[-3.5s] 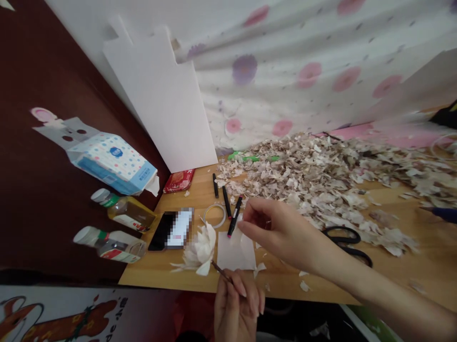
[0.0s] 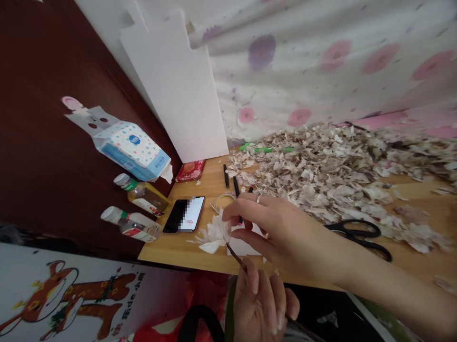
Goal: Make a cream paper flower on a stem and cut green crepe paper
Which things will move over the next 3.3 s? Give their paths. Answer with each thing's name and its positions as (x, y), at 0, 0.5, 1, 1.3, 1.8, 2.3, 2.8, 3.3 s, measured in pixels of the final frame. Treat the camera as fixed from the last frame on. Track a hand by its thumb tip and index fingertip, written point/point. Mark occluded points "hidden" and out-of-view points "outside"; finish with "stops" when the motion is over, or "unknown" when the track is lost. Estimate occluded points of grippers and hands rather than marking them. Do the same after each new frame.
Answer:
cream paper flower on a brown stem: (216, 234) (219, 232) (219, 233) (220, 232) (220, 231) (224, 226) (246, 221) (253, 219)
left hand: (249, 276)/(257, 292) (251, 277)/(256, 291) (252, 276)/(257, 292) (254, 276)/(257, 295) (251, 275)/(257, 293) (249, 279)/(247, 294) (265, 274)/(268, 293) (270, 271)/(274, 290)
right hand: (239, 227)/(227, 224) (235, 226)/(223, 212) (237, 228)/(224, 223) (236, 228)/(233, 232) (236, 226)/(231, 230) (254, 236)/(238, 234) (281, 238)/(246, 232) (297, 226)/(258, 227)

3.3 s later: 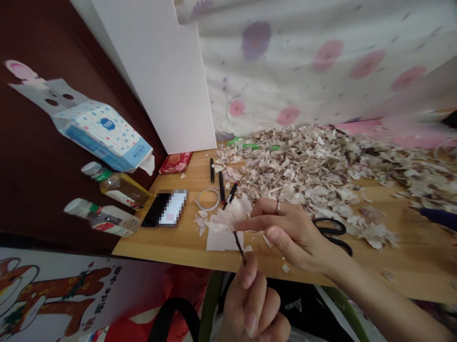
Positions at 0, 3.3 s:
right hand: (267, 229)/(232, 226) outside

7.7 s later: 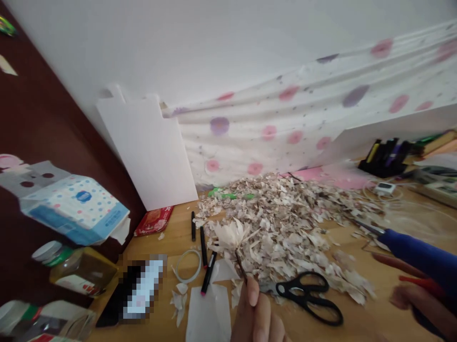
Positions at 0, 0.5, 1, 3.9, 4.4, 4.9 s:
cream paper flower on a brown stem: (233, 237) (248, 237) (253, 237) (102, 325) outside outside
blue hot glue gun: hidden (363, 316) (341, 324) (349, 264) hidden hidden
cream paper petal: (179, 302) (179, 302) (179, 302) (179, 302) (179, 302) (162, 303)
left hand: (239, 325)/(245, 311) (263, 308)/(268, 318) (275, 298)/(289, 321) outside outside unknown

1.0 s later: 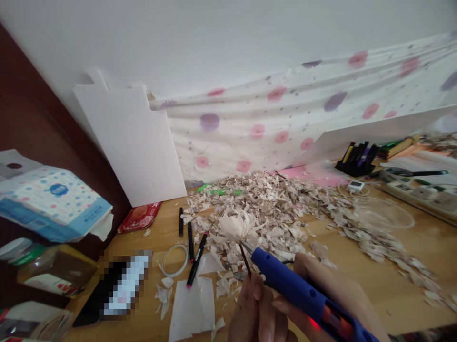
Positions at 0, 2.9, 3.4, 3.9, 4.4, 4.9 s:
cream paper flower on a brown stem: (236, 228) (79, 323) outside outside outside (116, 316)
blue hot glue gun: (306, 296) (319, 249) hidden hidden hidden hidden
cream paper petal: (164, 295) (164, 295) (164, 295) (146, 296) (111, 335) (142, 315)
left hand: (254, 282)/(264, 300) outside outside unknown

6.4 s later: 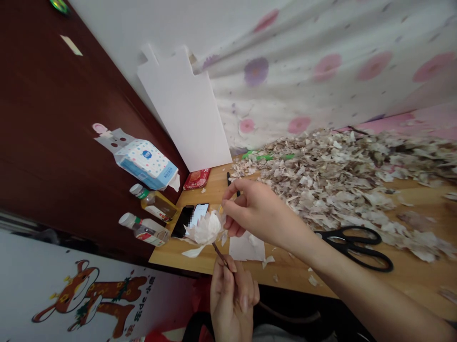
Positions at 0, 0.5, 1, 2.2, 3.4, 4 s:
cream paper flower on a brown stem: (206, 230) (198, 229) (206, 218) (211, 216) (213, 216) (216, 214)
cream paper petal: (221, 229) (213, 224) (220, 215) hidden hidden hidden
left hand: (227, 267)/(235, 274) (221, 265)/(226, 270) (220, 257)/(226, 262) (227, 259)/(228, 264) stops
right hand: (227, 208)/(226, 208) (212, 198)/(217, 206) (228, 226)/(218, 230) (229, 223)/(216, 225) (229, 226)/(213, 229) (234, 224)/(219, 227)

